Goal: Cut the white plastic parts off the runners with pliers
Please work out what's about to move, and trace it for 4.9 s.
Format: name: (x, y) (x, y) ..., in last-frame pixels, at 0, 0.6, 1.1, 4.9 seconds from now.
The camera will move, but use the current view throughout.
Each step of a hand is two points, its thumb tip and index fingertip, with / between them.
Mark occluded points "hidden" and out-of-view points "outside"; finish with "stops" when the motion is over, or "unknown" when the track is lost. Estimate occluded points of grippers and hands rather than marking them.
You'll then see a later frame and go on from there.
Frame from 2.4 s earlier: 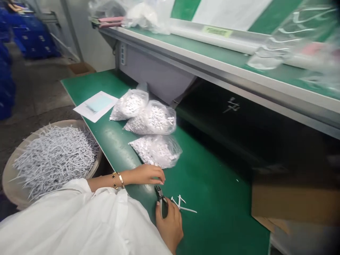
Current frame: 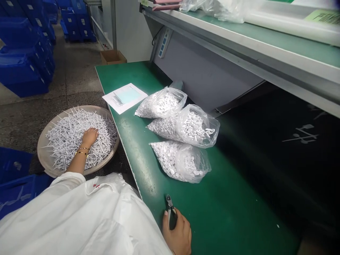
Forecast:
cutting pliers: (171, 210) (169, 209) (183, 210) (185, 204)
left hand: (98, 133)/(99, 131) (154, 154)/(157, 153) (170, 191)/(168, 191) (164, 184)/(167, 189)
right hand: (168, 212)/(174, 207) (168, 211)/(173, 207) (180, 214)/(188, 212) (288, 143)/(291, 138)

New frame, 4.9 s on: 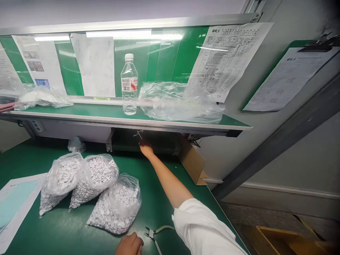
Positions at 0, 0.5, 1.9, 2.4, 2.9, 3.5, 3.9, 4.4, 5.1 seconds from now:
cutting pliers: (156, 236) (156, 236) (152, 248) (153, 245) (152, 248) stops
white plastic runner with parts: (139, 135) (142, 198) (147, 228) (147, 223) (148, 226) (149, 230) (155, 221) stops
left hand: (136, 249)/(142, 248) (133, 241)/(131, 223) (139, 235)/(140, 234) (140, 231)/(142, 231) (140, 232)/(142, 233) stops
right hand: (140, 142)/(139, 139) (154, 222)/(145, 208) outside/(155, 242) (156, 254)/(154, 239) outside/(152, 238) outside/(153, 241) outside/(154, 240) outside/(151, 241) (154, 254)/(149, 239)

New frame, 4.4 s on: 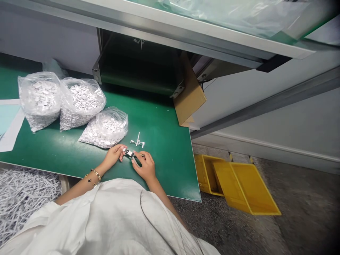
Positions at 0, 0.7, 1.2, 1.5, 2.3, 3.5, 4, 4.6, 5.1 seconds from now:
white plastic runner with parts: (138, 142) (138, 142) (138, 142) (138, 142) (138, 142) (126, 142) (127, 143) (125, 143) (125, 145)
left hand: (125, 147)/(127, 148) (126, 146)/(127, 149) (126, 146)/(127, 148) (125, 146)/(126, 148) (45, 97)/(39, 88) (125, 144)/(125, 142) (127, 148)/(126, 146) stops

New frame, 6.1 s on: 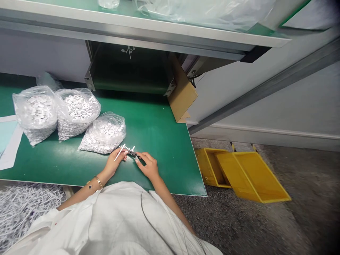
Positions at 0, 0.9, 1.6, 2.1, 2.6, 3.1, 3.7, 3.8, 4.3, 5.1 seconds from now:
white plastic runner with parts: (123, 149) (128, 145) (129, 144) (139, 142) (134, 153) (132, 156) (130, 158) stops
left hand: (127, 153)/(127, 152) (114, 143)/(114, 141) (127, 137)/(131, 137) (134, 139)/(134, 140) (131, 150)/(131, 147) (129, 151)/(131, 148) stops

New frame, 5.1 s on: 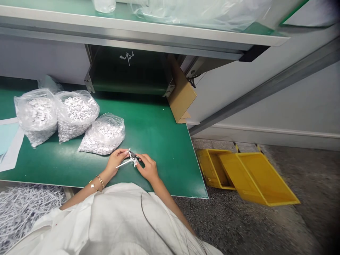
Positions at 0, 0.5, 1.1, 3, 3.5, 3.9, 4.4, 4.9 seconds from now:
white plastic runner with parts: (130, 160) (127, 166) (127, 166) outside hidden hidden hidden hidden
small white plastic part: hidden (129, 152) (101, 138) hidden hidden hidden hidden hidden
left hand: (128, 153)/(129, 151) (128, 152)/(128, 151) (102, 141)/(101, 139) outside outside unknown

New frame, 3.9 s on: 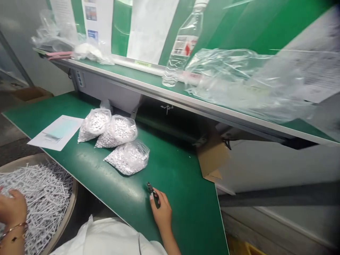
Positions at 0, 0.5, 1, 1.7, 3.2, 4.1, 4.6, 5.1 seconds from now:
white plastic runner with parts: (167, 108) (167, 108) (167, 108) (167, 108) (167, 108) (167, 108) (166, 109) (158, 154)
right hand: (152, 195)/(152, 188) (150, 196)/(150, 188) (149, 195)/(149, 186) (148, 193)/(149, 183) (151, 194)/(146, 180) (162, 136)/(164, 130) (160, 118)/(162, 115) (158, 169)/(156, 161)

